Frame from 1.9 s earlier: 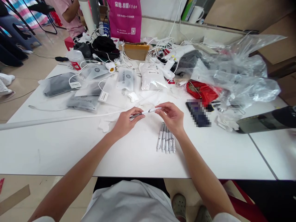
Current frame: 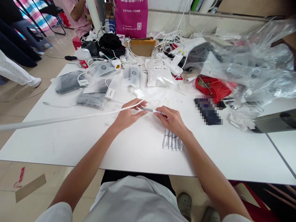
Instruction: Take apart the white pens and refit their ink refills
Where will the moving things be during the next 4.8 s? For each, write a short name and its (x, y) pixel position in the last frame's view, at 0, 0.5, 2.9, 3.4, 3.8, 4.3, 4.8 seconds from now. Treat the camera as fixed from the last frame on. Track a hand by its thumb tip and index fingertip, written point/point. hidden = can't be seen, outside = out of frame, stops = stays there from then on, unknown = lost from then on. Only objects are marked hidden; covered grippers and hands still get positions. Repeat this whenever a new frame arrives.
white pen with grey grip: (154, 111) (153, 111) (178, 108) (174, 109) (177, 108) (136, 143) (132, 136)
right hand: (156, 114)/(155, 113) (156, 114)/(156, 113) (176, 105)/(164, 109) (183, 98)/(181, 111) (197, 101)/(177, 114) (133, 150)/(135, 137) (167, 138)/(175, 143)

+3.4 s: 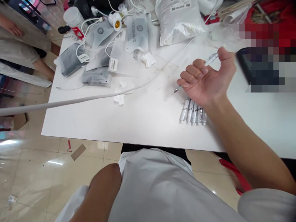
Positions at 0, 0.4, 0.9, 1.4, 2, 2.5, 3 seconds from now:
white pen with grey grip: (197, 72) (206, 64) (147, 119) (141, 112) (143, 112) (150, 114) (150, 114)
white pen with grey grip: (185, 109) (185, 109) (185, 109) (185, 109) (175, 107) (150, 95) (169, 81)
right hand: (217, 45)/(208, 72) (257, 34)/(203, 76) (143, 127)/(144, 114) (184, 111)/(194, 116) (175, 106)/(182, 113) (159, 96)/(153, 97) (169, 85)/(165, 85)

